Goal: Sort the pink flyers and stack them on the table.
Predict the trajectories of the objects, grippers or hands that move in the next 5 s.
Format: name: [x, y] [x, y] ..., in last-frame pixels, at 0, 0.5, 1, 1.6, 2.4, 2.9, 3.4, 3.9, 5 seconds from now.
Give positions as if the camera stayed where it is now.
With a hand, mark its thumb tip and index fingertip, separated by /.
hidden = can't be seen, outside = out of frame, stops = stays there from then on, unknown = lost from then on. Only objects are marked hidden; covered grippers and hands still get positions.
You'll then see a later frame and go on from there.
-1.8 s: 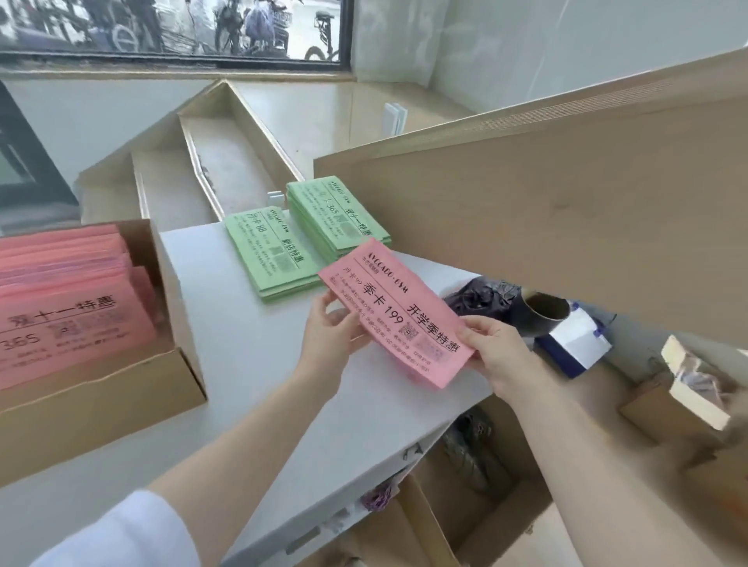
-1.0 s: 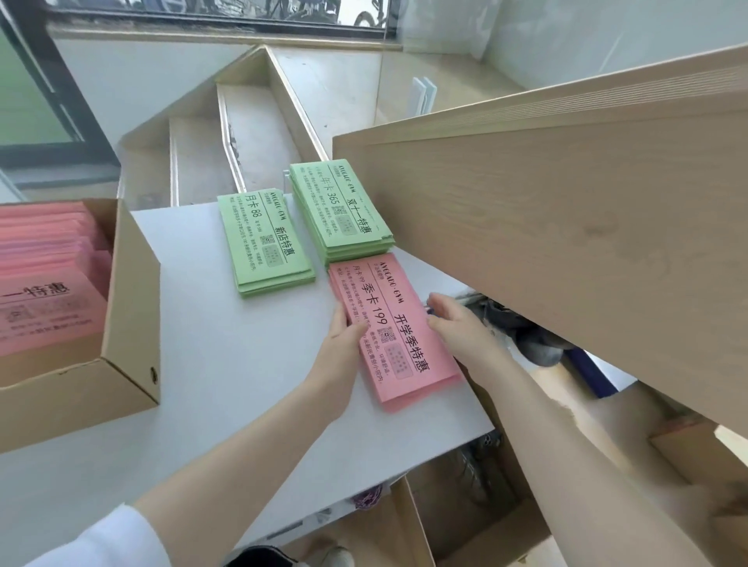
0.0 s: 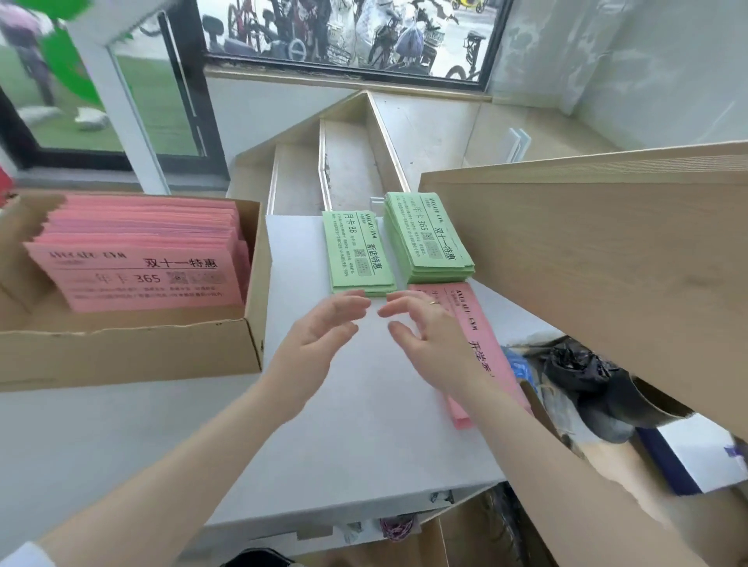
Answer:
pink flyer bundle (年卡365): [143, 276] [143, 276] [167, 289] [161, 288] [142, 266] [162, 413] [158, 440] [181, 426] [474, 342]
left hand: [361, 327]/[374, 307] [63, 264]/[89, 245] [51, 272]/[67, 262] [54, 260]/[69, 250] [32, 258]/[34, 245] [25, 423]/[9, 414] outside [65, 446]/[84, 412] [440, 334]/[455, 310]
right hand: [391, 324]/[375, 315] [152, 268]/[139, 258] [164, 269]/[153, 256] [165, 258]/[167, 257] [147, 236]/[151, 229] [203, 407]/[199, 405] [187, 450]/[192, 428] [207, 443]/[218, 435] [492, 345]/[484, 337]

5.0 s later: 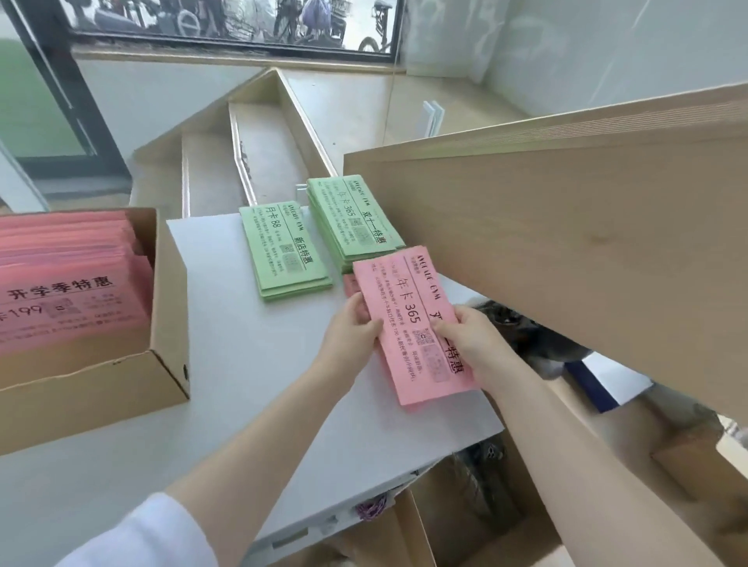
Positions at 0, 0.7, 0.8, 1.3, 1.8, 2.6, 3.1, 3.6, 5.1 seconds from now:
pink flyer bundle (学期卡199): [61, 306] [61, 306] [61, 306] [61, 306] [61, 306] [28, 329] outside [18, 472] [156, 416]
left hand: [380, 323]/[390, 297] [392, 319]/[367, 286] [389, 321]/[369, 286] [292, 323]/[290, 279] outside outside outside outside outside
right hand: [431, 324]/[424, 318] [430, 326]/[410, 305] [429, 330]/[408, 307] [335, 296]/[316, 289] [9, 288]/outside [30, 301]/[23, 297] outside [67, 457]/[38, 456] [181, 404]/[161, 411]

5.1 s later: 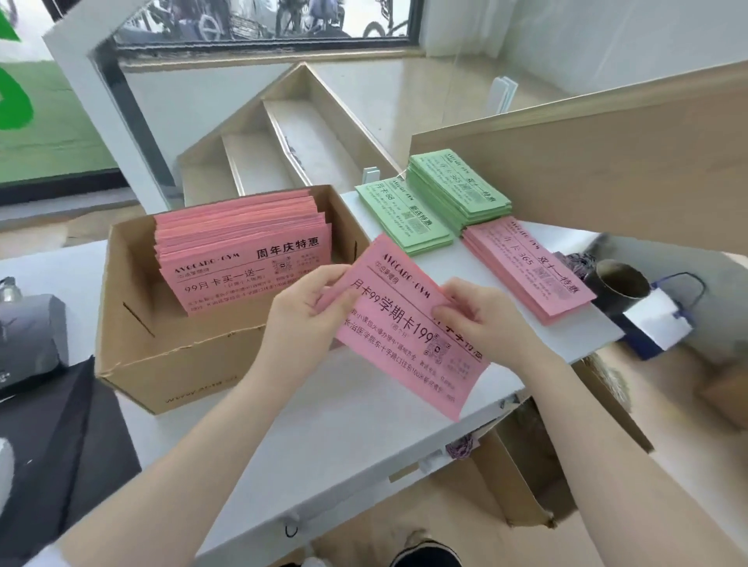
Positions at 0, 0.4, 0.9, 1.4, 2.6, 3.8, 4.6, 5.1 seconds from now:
pink flyer bundle (学期卡199): [403, 325] [511, 285] [535, 273] [527, 271] [533, 262] stops
pink flyer bundle (周年庆特惠): [248, 269] [248, 269] [248, 269] [248, 269] [248, 269] [273, 280] [320, 390] [322, 388]
left hand: [357, 290]/[372, 274] [485, 269]/[484, 250] [503, 253]/[505, 250] [518, 255]/[483, 244] [320, 204]/[339, 187] [190, 284]/[178, 219] [254, 422]/[246, 414] [254, 437]/[249, 409]
right hand: [435, 308]/[431, 310] [535, 263]/[527, 254] [556, 249]/[548, 247] [549, 249]/[534, 254] [352, 222]/[332, 227] [261, 262]/[250, 261] [375, 366]/[374, 360] [378, 377]/[380, 368]

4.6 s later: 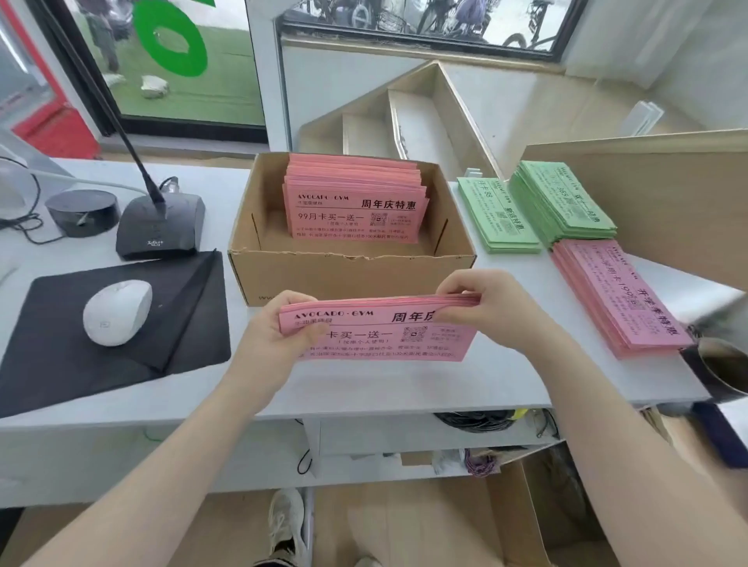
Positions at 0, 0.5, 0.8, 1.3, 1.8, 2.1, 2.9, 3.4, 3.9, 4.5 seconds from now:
pink flyer bundle (周年庆特惠): [380, 330] [380, 333] [399, 329] [479, 306] [613, 303] [627, 299] [610, 301] [625, 288] stops
thick pink flyer bundle (周年庆特惠): [355, 214] [355, 214] [355, 214] [355, 214] [355, 214] [355, 214] [355, 214] [355, 214] [355, 214] [346, 248]
left hand: [326, 326]/[324, 315] [320, 343]/[321, 321] [338, 328]/[344, 307] [453, 264]/[476, 245] [580, 257]/[568, 249] [609, 276]/[623, 257] [618, 273]/[575, 260] [566, 229]/[581, 209] [315, 223]/[351, 213] [338, 213]/[358, 189]
right hand: [437, 319]/[439, 312] [435, 333]/[440, 325] [449, 335]/[460, 328] [512, 319]/[521, 311] [646, 279]/[641, 274] [651, 268]/[652, 273] [646, 274]/[625, 271] [570, 222]/[557, 218] [390, 259]/[378, 233] [379, 288]/[351, 240]

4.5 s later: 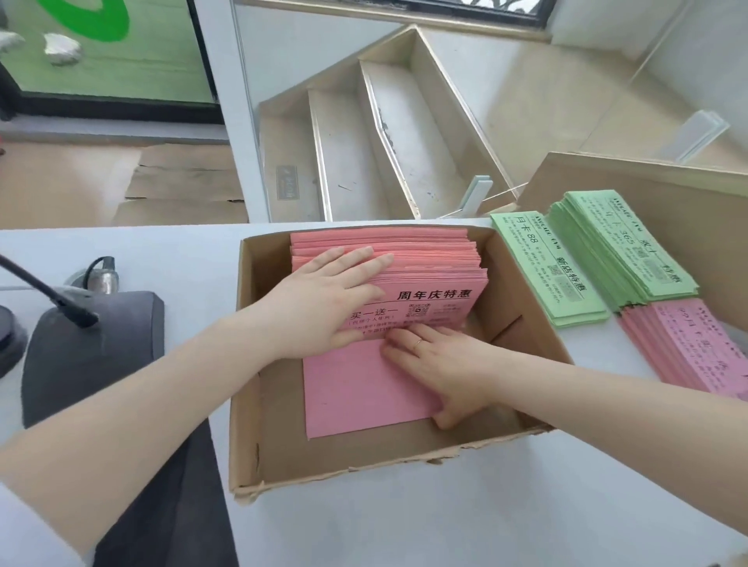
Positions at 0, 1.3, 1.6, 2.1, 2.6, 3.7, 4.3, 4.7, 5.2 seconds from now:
thick pink flyer bundle (周年庆特惠): [380, 357] [390, 324] [401, 320] outside outside outside [536, 543] [738, 499] outside
left hand: [374, 325]/[397, 282] [347, 339]/[350, 295] [365, 293]/[350, 281] outside outside outside [443, 566]/[463, 545] [652, 462]/[708, 453] [741, 368]/[713, 356]
right hand: [433, 416]/[382, 340] [422, 319]/[414, 301] [433, 313]/[436, 293] [620, 511]/[630, 471] outside/[599, 559] [565, 544]/[559, 475] [589, 527]/[576, 485] outside outside

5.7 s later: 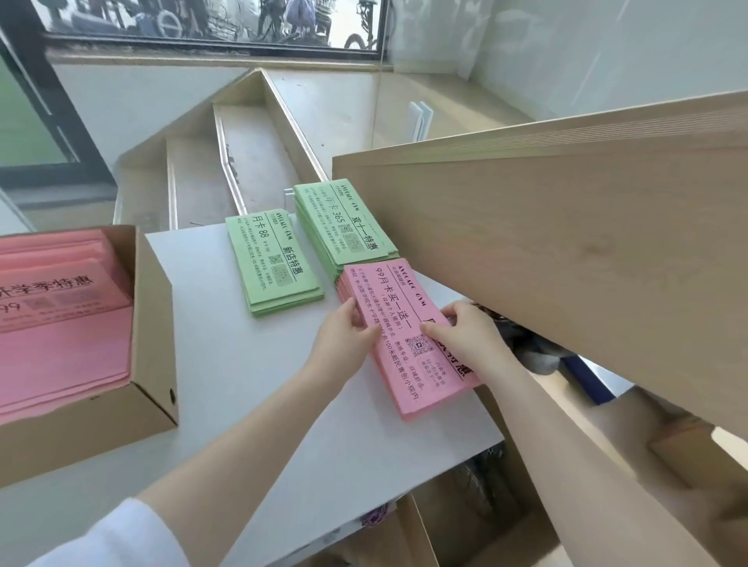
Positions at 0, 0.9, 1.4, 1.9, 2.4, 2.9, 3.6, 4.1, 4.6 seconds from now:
thick pink flyer bundle (周年庆特惠): [411, 336] [404, 319] stops
thick pink flyer bundle (开学季特惠): [61, 321] [61, 321] [61, 321] [49, 355] [49, 354] [29, 303] [32, 315] [31, 321] [27, 323]
left hand: [375, 322]/[382, 303] [355, 326]/[328, 287] outside outside/[13, 349] outside/[28, 336] outside outside outside outside
right hand: [422, 321]/[432, 318] [398, 306]/[403, 265] [44, 312]/[21, 308] [101, 356]/[132, 357] [65, 344]/[77, 354] [41, 297]/[62, 279] [21, 311]/[32, 240] [25, 333]/[7, 246] [35, 305]/[17, 239]

